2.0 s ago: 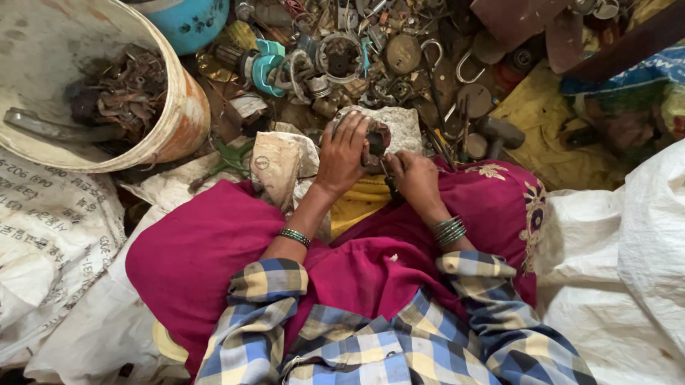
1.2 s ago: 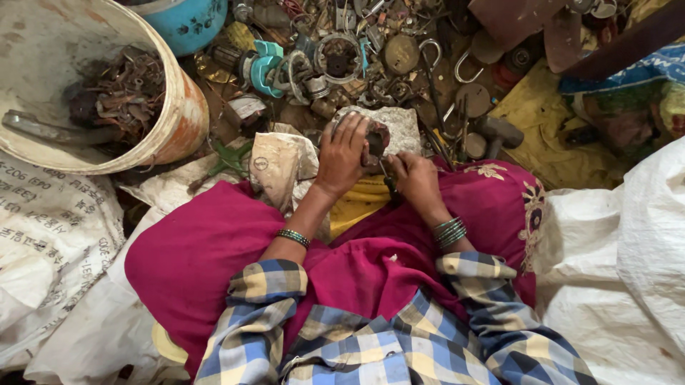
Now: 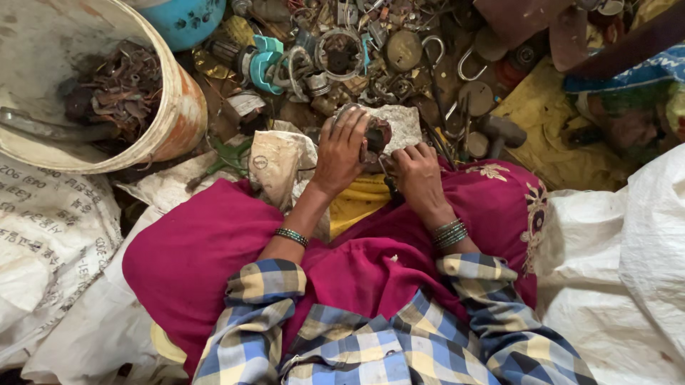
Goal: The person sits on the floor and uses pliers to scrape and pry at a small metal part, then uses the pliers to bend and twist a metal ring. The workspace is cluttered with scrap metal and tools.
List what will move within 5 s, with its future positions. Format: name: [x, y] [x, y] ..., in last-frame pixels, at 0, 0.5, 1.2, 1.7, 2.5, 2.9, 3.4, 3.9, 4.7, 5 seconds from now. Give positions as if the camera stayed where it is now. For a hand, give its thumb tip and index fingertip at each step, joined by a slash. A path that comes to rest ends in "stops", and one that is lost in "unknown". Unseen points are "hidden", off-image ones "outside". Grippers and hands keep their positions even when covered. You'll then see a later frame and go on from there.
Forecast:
small motor stator with copper windings: [370, 137] [370, 136] [374, 134] [357, 123] [341, 118] [340, 114] [334, 117] [341, 122] [359, 125] [363, 134]
grey metal ring: hidden hidden hidden hidden [371, 138] [389, 159] [464, 153] [477, 148] [399, 131] [399, 128]
left hand: [366, 146]/[366, 114] [365, 147]/[367, 113] [364, 137]/[370, 110] [381, 149]/[349, 101] [326, 116]/[337, 108] [323, 114]/[329, 109] [322, 114]/[325, 108] [330, 115]/[334, 109] [355, 128]/[348, 109] [363, 132]/[356, 113]
right hand: [389, 160]/[395, 158] [390, 160]/[395, 155] [402, 168]/[398, 154] [415, 127]/[412, 114] [379, 143]/[381, 113] [415, 157]/[414, 155] [499, 164]/[495, 166] [510, 159]/[504, 157] [416, 133]/[417, 130] [397, 142]/[385, 160]

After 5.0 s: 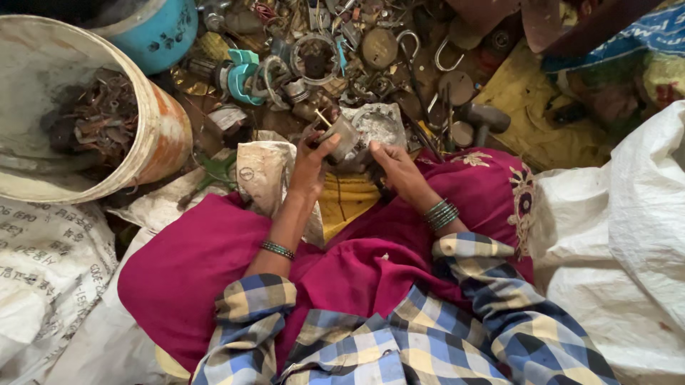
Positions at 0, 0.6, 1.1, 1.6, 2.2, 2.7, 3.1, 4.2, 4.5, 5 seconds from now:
small motor stator with copper windings: [337, 139] [349, 136] [347, 135] [336, 128] [322, 124] [312, 121] [322, 148] [335, 140] [342, 144] [348, 145]
metal pliers: [426, 139] [426, 139] [426, 139] [426, 139] [427, 127] [447, 124] [391, 179] [399, 172] [400, 200] [405, 209]
left hand: [337, 138]/[328, 118] [360, 158]/[335, 110] [363, 162]/[341, 113] [360, 150]/[320, 111] [342, 142]/[304, 100] [336, 137]/[307, 104] [287, 128]/[322, 126] [330, 143]/[329, 124] [357, 169]/[328, 115] [353, 168]/[347, 128]
right hand: [372, 144]/[362, 163] [380, 143]/[377, 167] [368, 156]/[375, 156] [444, 109]/[449, 110] [419, 117]/[432, 119] [470, 142]/[464, 140] [398, 193]/[396, 188] [397, 196]/[388, 191] [415, 225]/[407, 229] [428, 232]/[416, 233]

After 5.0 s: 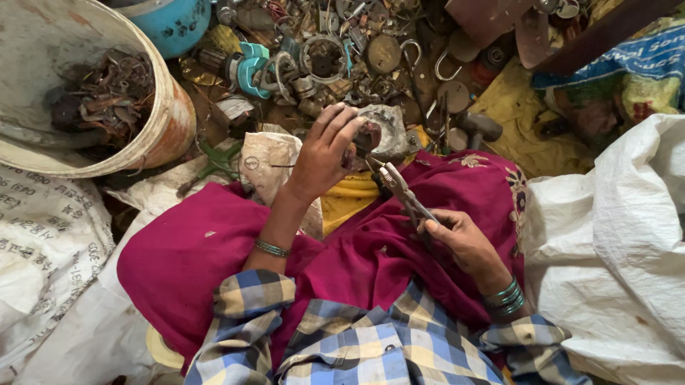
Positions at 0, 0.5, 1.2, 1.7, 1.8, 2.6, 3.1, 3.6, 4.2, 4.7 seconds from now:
small motor stator with copper windings: [359, 137] [361, 140] [357, 137] [327, 119] [330, 122] [347, 133] [348, 132] [350, 133] [356, 134] [357, 133]
metal pliers: [409, 201] [406, 198] [411, 186] [437, 101] [432, 108] [421, 142] stops
left hand: [360, 160]/[359, 119] [359, 152]/[371, 129] [356, 151]/[367, 128] [340, 143]/[308, 96] [344, 145]/[313, 97] [353, 143]/[358, 118] [354, 145]/[359, 119] [350, 151]/[355, 114] [356, 149]/[366, 125] [357, 149]/[366, 125]
right hand: [429, 225]/[417, 228] [423, 224]/[411, 221] [431, 209]/[436, 209] [439, 129]/[443, 136] [433, 131]/[445, 136] [379, 140]/[376, 162] [375, 143]/[372, 159] [383, 160]/[381, 152] [381, 154]/[377, 165] [378, 159]/[381, 160]

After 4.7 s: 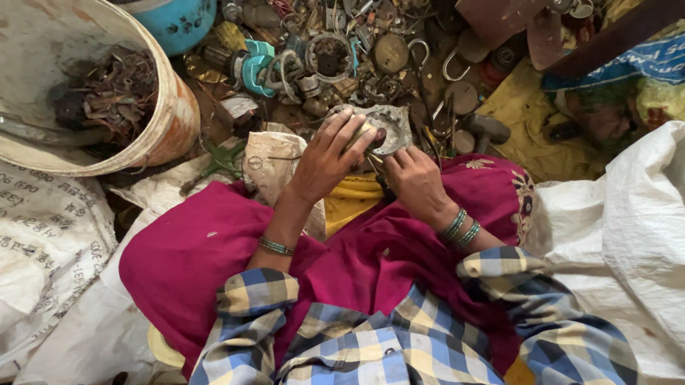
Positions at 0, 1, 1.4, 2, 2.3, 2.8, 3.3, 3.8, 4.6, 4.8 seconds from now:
small motor stator with copper windings: [363, 135] [365, 139] [365, 138] [366, 138] [364, 138] [367, 141] [367, 141] [369, 144] stops
left hand: [362, 152]/[373, 127] [363, 155]/[375, 133] [364, 157]/[374, 134] [363, 154]/[374, 132] [364, 157]/[374, 135] [365, 157]/[377, 138] [365, 161]/[375, 138] [363, 160]/[381, 143] stops
right hand: [383, 162]/[387, 163] [387, 159]/[391, 175] [394, 159]/[393, 176] [391, 161]/[396, 165] [388, 160]/[386, 173] [388, 163]/[395, 171] [388, 165]/[389, 176] [389, 166]/[385, 178] [388, 165]/[386, 168] [389, 160]/[376, 173]

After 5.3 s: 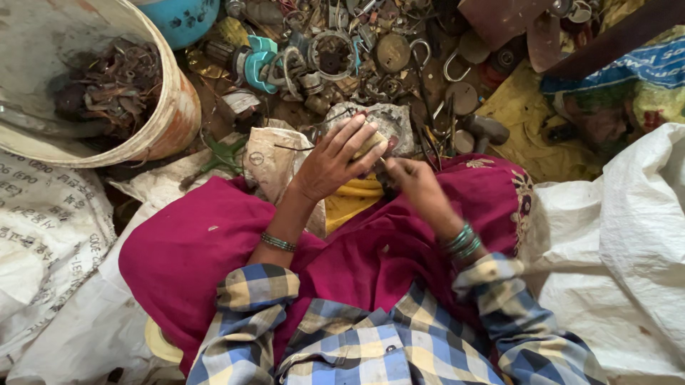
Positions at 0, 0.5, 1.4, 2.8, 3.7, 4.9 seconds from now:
small motor stator with copper windings: [372, 144] [383, 164] [382, 158] [382, 156] [375, 147] [379, 150]
left hand: [366, 158]/[385, 142] [374, 177]/[400, 170] [378, 174]/[399, 160] [377, 168]/[400, 162] [368, 161]/[390, 144] [371, 162]/[394, 150]
right hand: [387, 165]/[382, 171] [388, 185]/[393, 189] [386, 180]/[387, 173] [394, 178]/[389, 175] [389, 166]/[387, 165] [393, 171]/[396, 160]

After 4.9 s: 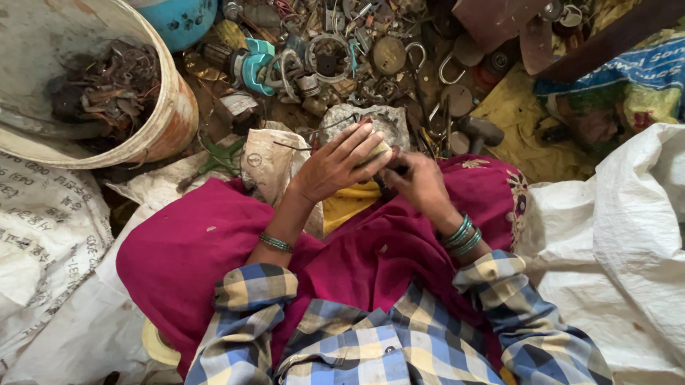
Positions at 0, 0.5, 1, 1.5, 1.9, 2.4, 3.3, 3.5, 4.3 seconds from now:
small motor stator with copper windings: [375, 151] [370, 150] [374, 153] [374, 154] [379, 157] [371, 146] [364, 136] stops
left hand: [367, 164]/[390, 151] [368, 160]/[389, 148] [367, 166]/[389, 152] [370, 166]/[391, 152] [377, 174]/[395, 158] [365, 160]/[386, 146] [359, 152]/[379, 134] [361, 151]/[378, 133] [364, 153]/[374, 130]
right hand: [388, 172]/[391, 162] [384, 174]/[384, 169] [386, 171]/[380, 171] [388, 171]/[378, 176] [381, 177]/[377, 174] [391, 165]/[384, 174] [387, 165]/[390, 167] [388, 160]/[379, 163] [394, 153]/[381, 167]

